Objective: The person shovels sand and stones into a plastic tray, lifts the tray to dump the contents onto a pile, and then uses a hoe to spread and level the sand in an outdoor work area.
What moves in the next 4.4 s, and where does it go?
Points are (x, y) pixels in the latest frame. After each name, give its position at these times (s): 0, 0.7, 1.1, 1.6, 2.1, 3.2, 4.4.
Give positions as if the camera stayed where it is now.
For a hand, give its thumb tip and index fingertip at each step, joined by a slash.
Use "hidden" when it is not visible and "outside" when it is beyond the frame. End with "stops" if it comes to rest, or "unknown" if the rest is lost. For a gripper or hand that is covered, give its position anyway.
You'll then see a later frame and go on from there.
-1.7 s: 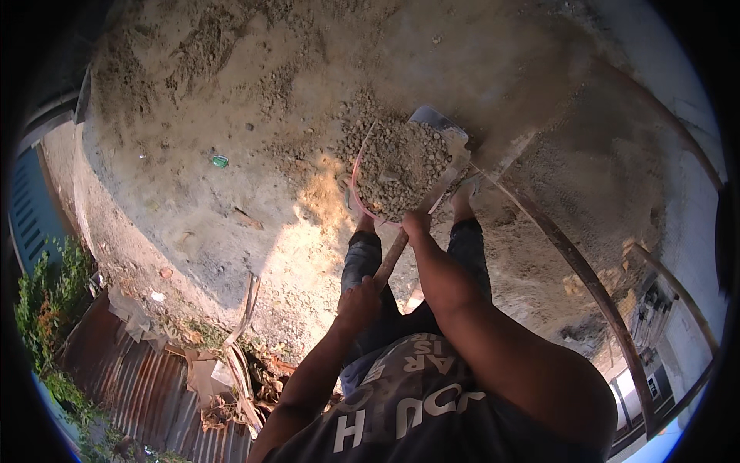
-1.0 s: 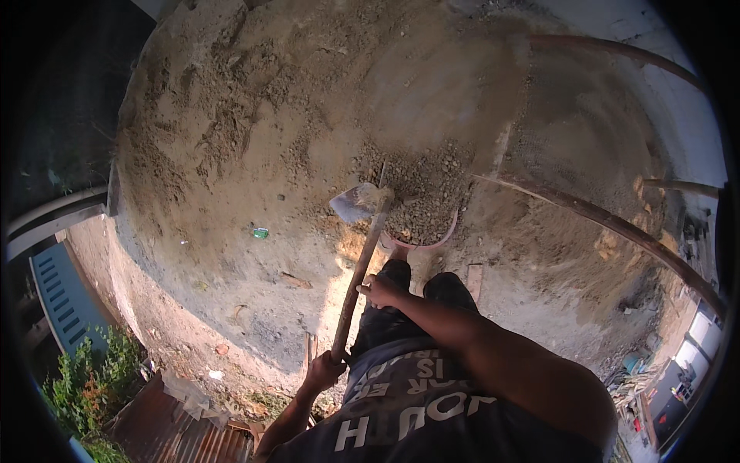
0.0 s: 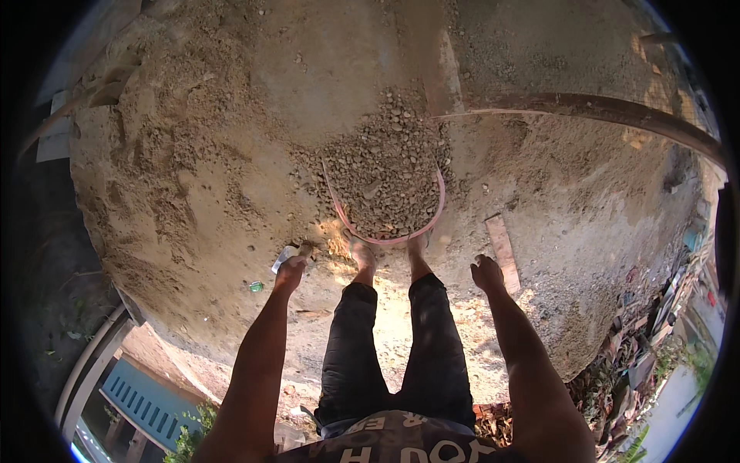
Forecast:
wooden-handled hoe: (301, 255) (279, 304) stops
pink plastic scoop tray: (385, 191) (396, 194) (377, 214) (445, 396) (509, 448) (490, 444) (535, 405)
left hand: (305, 260)/(304, 258) (347, 187)/(360, 199) (334, 242)/(342, 244) (311, 410)/(324, 380) (502, 427)/(491, 421) (527, 414)/(522, 412) (341, 394)/(344, 390)
right hand: (470, 266)/(477, 257) (446, 163)/(450, 171) (433, 204)/(431, 204) (531, 362)/(507, 344) (531, 440)/(515, 428) (468, 450)/(464, 447) (538, 404)/(550, 395)

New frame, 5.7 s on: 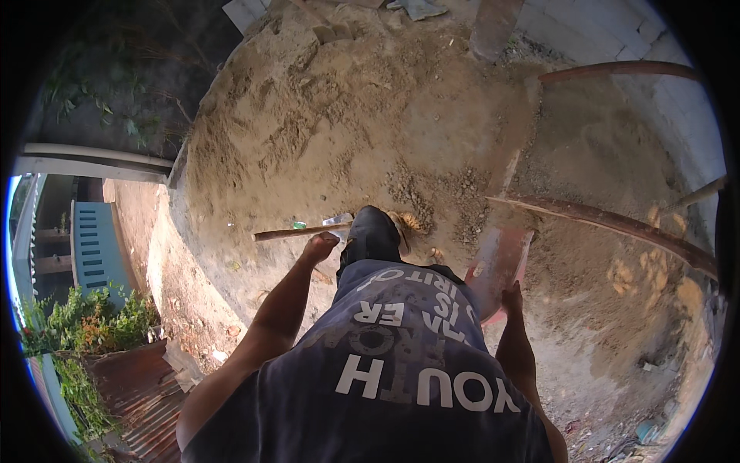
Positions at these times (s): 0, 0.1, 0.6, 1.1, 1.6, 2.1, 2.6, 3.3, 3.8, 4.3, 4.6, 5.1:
wooden-handled hoe: (306, 231) (318, 231) (316, 231) (321, 233) (332, 223) stops
pink plastic scoop tray: (497, 272) (502, 278) (498, 284) (470, 266) (469, 300) (447, 302) (438, 293) (394, 293) (420, 302) (497, 373) (522, 379) (536, 359)
left hand: (336, 241)/(334, 239) (317, 235)/(312, 231) (282, 245)/(277, 240) (293, 233)/(288, 228) (311, 213)/(311, 216) (385, 168)/(382, 170) (377, 160)/(375, 160) (462, 156)/(459, 157) (473, 153)/(470, 154) (473, 165)/(470, 168) (447, 187)/(445, 190) (425, 308)/(422, 308)
right hand: (507, 289)/(517, 280) (508, 290)/(518, 282) (489, 287)/(492, 280) (457, 269)/(469, 260) (444, 298)/(461, 292) (424, 314)/(437, 314) (443, 311)/(450, 313) (401, 310)/(400, 311) (432, 318)/(437, 325) (520, 399)/(512, 405) (553, 399)/(546, 399) (557, 392)/(551, 392)

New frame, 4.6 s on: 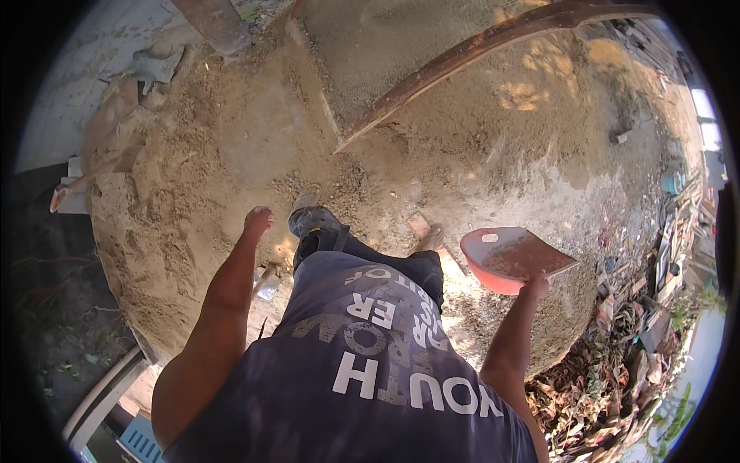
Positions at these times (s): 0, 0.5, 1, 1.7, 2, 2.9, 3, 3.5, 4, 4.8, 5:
wooden-handled hoe: (264, 281) (264, 281) (264, 281) (264, 281) (250, 300) (282, 290) (290, 290) (362, 264) (370, 200) (407, 202) (407, 206)
pink plastic scoop tray: (513, 259) (509, 231) (520, 221) (518, 176) (514, 190) stops
left hand: (271, 209)/(274, 210) (346, 311)/(346, 310) (333, 328)/(336, 326) (248, 368)/(235, 366) (214, 356)/(202, 357) (288, 338)/(287, 341) (292, 340)/(293, 343) (376, 367)/(370, 366) (366, 277)/(363, 277) (396, 288)/(391, 285) (398, 288)/(395, 284)
right hand: (543, 269)/(538, 273) (542, 258)/(537, 262) (546, 258)/(543, 259) (484, 233)/(488, 233) (416, 322)/(414, 316) (409, 323)/(413, 318) (400, 317)/(406, 309) (328, 284)/(338, 282) (332, 217)/(339, 215) (377, 226)/(385, 221) (377, 227)/(387, 220)

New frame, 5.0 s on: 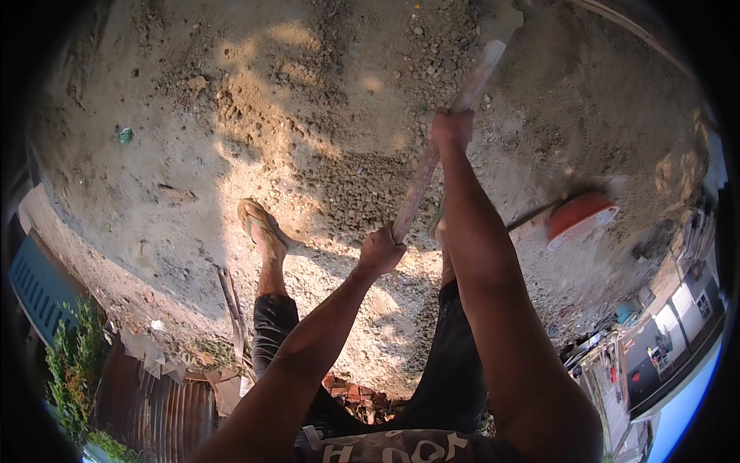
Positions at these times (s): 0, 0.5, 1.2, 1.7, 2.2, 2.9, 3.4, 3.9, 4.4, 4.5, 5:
wooden-handled hoe: (453, 118) (396, 305) (331, 46) (359, 259) (358, 336) (141, 143) (328, 289) (434, 306) (471, 250) (441, 286) (388, 379)
left hand: (399, 244)/(393, 229) (334, 417)/(330, 409) (332, 174)/(326, 167) (361, 395)/(355, 386) (335, 442)/(332, 434) (237, 218)/(235, 220) (344, 415)/(341, 414) (392, 412)/(384, 401) (417, 354)/(412, 345) (397, 382)/(392, 373) (361, 462)/(352, 455)
right hand: (439, 116)/(459, 118) (365, 312)/(371, 312) (336, 5)/(345, 14) (354, 273)/(373, 264) (341, 344)/(357, 339) (180, 117)/(202, 84) (329, 288)/(342, 284) (416, 292)/(420, 290) (452, 233)/(465, 233) (427, 274)/(438, 273) (371, 378)/(383, 374)

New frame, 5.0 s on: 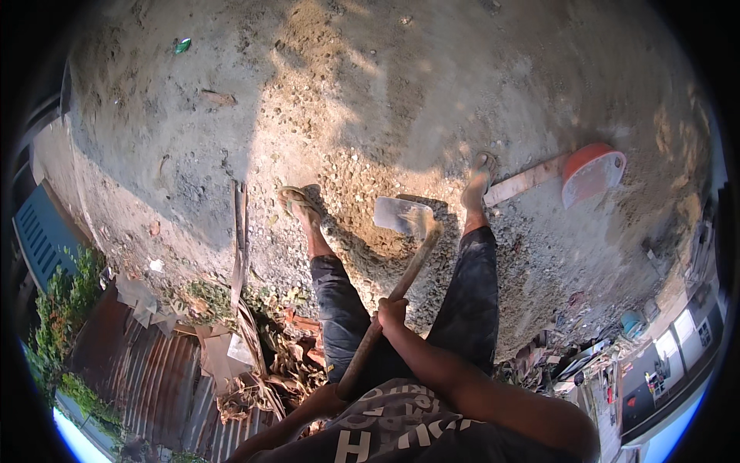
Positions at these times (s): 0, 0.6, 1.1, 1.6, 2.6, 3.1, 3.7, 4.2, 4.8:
wooden-handled hoe: (404, 286) (395, 207) (362, 247) (316, 140) (393, 179) (394, 55) (445, 27) (463, 47) (309, 16)
short wooden plank: (526, 181) (526, 181) (526, 181) (526, 181) (526, 181) (526, 181) (525, 178) (514, 228) (538, 246)
left hand: (360, 396)/(349, 388) (362, 332)/(360, 327) (347, 383)/(343, 379) (349, 272)/(344, 275) (376, 277)/(368, 280) (345, 48)/(321, 40) outside (440, 46)/(423, 34) (246, 35)/(238, 30)
right hand: (383, 294)/(395, 294) (380, 221)/(398, 220) (356, 264)/(370, 259) (320, 154)/(340, 141) (526, 197)/(522, 192) (472, 249)/(469, 250) (501, 175)/(510, 194) (486, 252)/(488, 254) (522, 272)/(528, 268)

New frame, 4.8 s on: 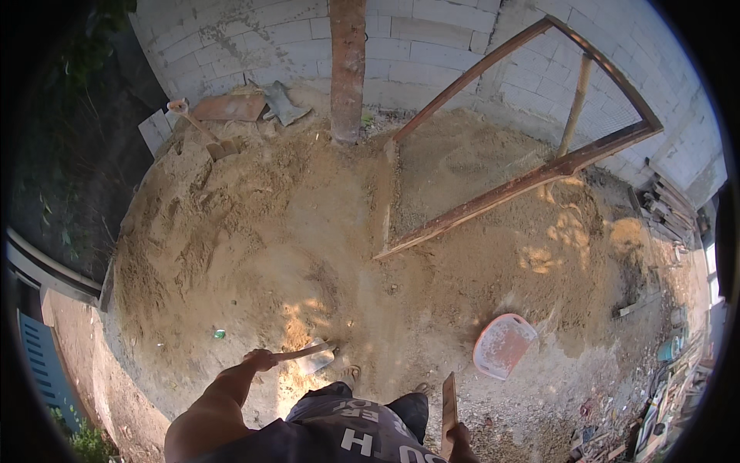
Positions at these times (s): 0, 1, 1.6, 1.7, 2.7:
wooden-handled hoe: (301, 353) (258, 360) hidden hidden hidden
short wooden plank: (449, 414) (382, 282) (366, 200) (370, 193) (310, 82)
left hand: (280, 362)/(274, 356) (258, 353)/(252, 360) (295, 191)/(280, 194) (300, 184)/(285, 186) (251, 123)/(254, 127)
right hand: (450, 431)/(457, 428) (396, 299)/(405, 299) (371, 208)/(382, 212) (374, 202)/(385, 206) (318, 74)/(317, 81)

